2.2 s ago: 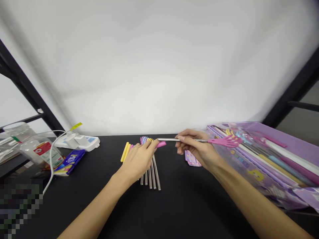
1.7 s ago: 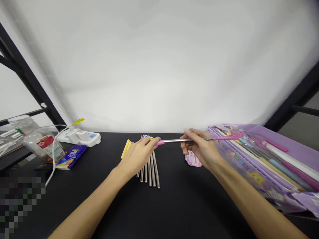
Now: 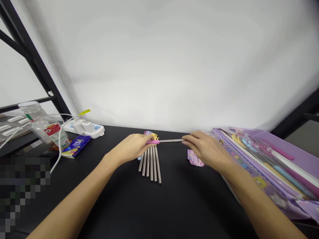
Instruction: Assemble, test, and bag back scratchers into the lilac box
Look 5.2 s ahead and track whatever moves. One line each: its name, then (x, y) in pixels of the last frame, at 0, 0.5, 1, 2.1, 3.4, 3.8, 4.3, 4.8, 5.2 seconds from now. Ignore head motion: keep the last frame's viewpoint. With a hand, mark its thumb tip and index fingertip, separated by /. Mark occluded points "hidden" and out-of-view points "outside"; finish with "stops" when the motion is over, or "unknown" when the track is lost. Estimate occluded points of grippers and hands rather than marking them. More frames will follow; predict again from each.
metal back scratcher shaft with pink claw: (175, 141) (175, 146) (176, 148) (170, 144) (168, 133) (171, 140) (174, 146) (178, 135) (170, 138)
pink handle grip: (151, 142) (153, 145) (159, 148) (124, 136) (96, 132) (113, 142) (162, 146) (144, 131) (118, 138)
left hand: (155, 145)/(153, 144) (158, 146)/(157, 146) (164, 151)/(162, 152) (153, 145)/(152, 144) (143, 133)/(144, 131) (161, 141)/(162, 137) (159, 144)/(164, 142) (140, 131)/(141, 131) (148, 138)/(150, 139)
right hand: (184, 141)/(183, 142) (180, 147)/(185, 156) (178, 150)/(182, 157) (181, 147)/(181, 153) (202, 136)/(211, 140) (186, 138)/(194, 146) (174, 147)/(180, 151) (190, 136)/(194, 141) (181, 141)/(195, 147)

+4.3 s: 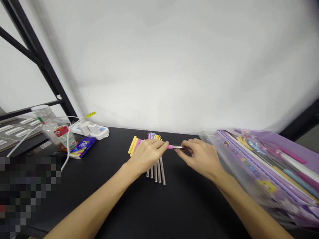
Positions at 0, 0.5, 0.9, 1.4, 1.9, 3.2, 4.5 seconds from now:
metal back scratcher shaft with pink claw: (178, 147) (181, 136) (174, 139) (169, 141) (167, 137) (173, 142) (166, 136)
pink handle grip: (165, 147) (148, 132) (123, 139) (101, 144) (101, 132) hidden (98, 134)
left hand: (163, 145)/(168, 143) (144, 132)/(145, 132) (151, 139)/(154, 140) (163, 143)/(163, 142) (153, 136)/(154, 137) (165, 144)/(167, 142) (151, 135)/(154, 135)
right hand: (178, 148)/(184, 152) (194, 137)/(198, 142) (185, 142)/(199, 148) (197, 142)/(204, 148) (208, 140)/(211, 144) (177, 144)/(181, 146) (203, 137)/(211, 146)

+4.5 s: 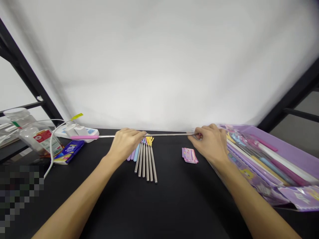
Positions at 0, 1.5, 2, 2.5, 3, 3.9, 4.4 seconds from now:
metal back scratcher shaft with pink claw: (157, 135) (169, 143) (179, 139) (175, 139) (178, 143) (167, 130) (173, 149)
pink handle grip: (85, 137) (127, 145) (153, 140) (156, 144) (158, 147) (145, 139) (144, 149)
clear plastic sleeve bag: hidden hidden hidden hidden (221, 161) (193, 158) (180, 141)
left hand: (142, 134)/(145, 134) (156, 143)/(154, 145) (151, 142)/(152, 139) (159, 144)/(159, 139) (161, 146)/(160, 146) (151, 138)/(152, 137) (155, 150)/(153, 153)
right hand: (191, 134)/(199, 142) (182, 143)/(185, 148) (188, 141)/(188, 144) (194, 134)/(188, 124) (216, 149)/(214, 149) (184, 140)/(183, 129) (187, 128)/(190, 134)

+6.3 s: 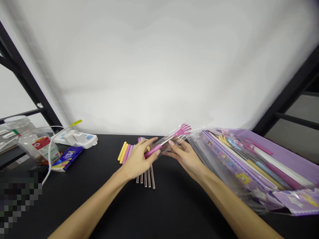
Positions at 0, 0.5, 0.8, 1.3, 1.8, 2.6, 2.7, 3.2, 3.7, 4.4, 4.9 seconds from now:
metal back scratcher shaft with pink claw: (174, 135) (186, 132) (188, 127) (188, 120) (172, 125) (159, 177) (160, 181) (163, 185) (162, 187) (161, 193) (161, 192)
pink handle grip: (153, 151) (165, 151) (167, 148) (176, 144) (167, 154) (167, 219) (166, 220) (167, 224) (166, 224) (159, 230) (158, 230)
clear plastic sleeve bag: (178, 135) (186, 135) (185, 135) (184, 133) (173, 137) (165, 191) (165, 192) (166, 194) (165, 194) (163, 197) (162, 197)
small pink label card: (187, 161) (187, 161) (187, 161) (187, 161) (187, 160) (187, 160) (186, 159) (187, 158) (169, 154) (169, 151) (167, 155)
left hand: (159, 151)/(159, 139) (166, 161)/(168, 155) (166, 159)/(166, 156) (170, 174)/(168, 155) (169, 165)/(157, 155) (159, 151)/(153, 136) (162, 154)/(156, 139) (166, 158)/(160, 152) (167, 161)/(163, 141) (169, 167)/(166, 139) (170, 166)/(164, 138)
right hand: (171, 141)/(167, 139) (178, 135)/(173, 139) (176, 136)/(171, 136) (174, 139)/(173, 132) (166, 152)/(165, 141) (183, 157)/(183, 150) (185, 164)/(184, 150) (184, 163)/(182, 157) (171, 151)/(166, 144) (170, 148)/(168, 147) (172, 149)/(168, 149)

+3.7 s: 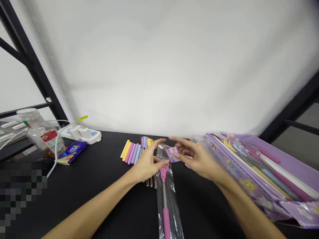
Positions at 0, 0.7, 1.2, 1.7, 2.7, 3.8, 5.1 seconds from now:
metal back scratcher shaft with pink claw: (164, 187) (162, 193) (163, 192) (164, 192) (168, 156) (175, 147) hidden
pink handle grip: (166, 224) (158, 230) (159, 228) (161, 228) (196, 182) (201, 175) hidden
clear plastic sleeve bag: (167, 194) (164, 197) (164, 197) (165, 196) (176, 166) (184, 159) hidden
small pink label card: (173, 155) (172, 151) (171, 155) (170, 156) (144, 135) (158, 126) (233, 131)
left hand: (170, 161)/(166, 141) (172, 168)/(170, 139) (173, 166)/(168, 138) (174, 166)/(167, 138) (152, 138)/(144, 129) (170, 153)/(171, 150) (214, 171)/(215, 168)
right hand: (175, 152)/(170, 144) (174, 149)/(172, 147) (175, 150)/(172, 150) (174, 150)/(174, 138) (168, 167)/(173, 163) (176, 152)/(177, 148) (232, 147)/(228, 146)

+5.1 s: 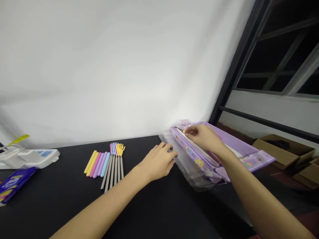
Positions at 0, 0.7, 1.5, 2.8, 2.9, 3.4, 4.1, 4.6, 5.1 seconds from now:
small pink label card: (185, 123) (177, 124) stops
metal back scratcher shaft with yellow claw: (122, 165) (122, 165) (133, 167) (148, 139) (148, 139) (144, 146) (141, 142) (130, 143) (131, 145)
yellow handle grip: (90, 162) (89, 159) (88, 156) (113, 155) (112, 156) (118, 160) (117, 157) (109, 153) hidden
left hand: (174, 160)/(176, 157) (105, 151)/(110, 149) (85, 163)/(90, 151) (114, 158)/(120, 149) (114, 158)/(121, 149) (121, 161)/(126, 164) (118, 158)/(122, 160) (113, 154)/(117, 150) unknown
right hand: (186, 136)/(184, 136) (136, 153)/(136, 156) (136, 171)/(134, 163) (135, 143)/(139, 143) (136, 143)/(140, 144) (122, 158)/(129, 155) (133, 144)/(136, 144) (136, 139)/(138, 133) (136, 147)/(145, 149)

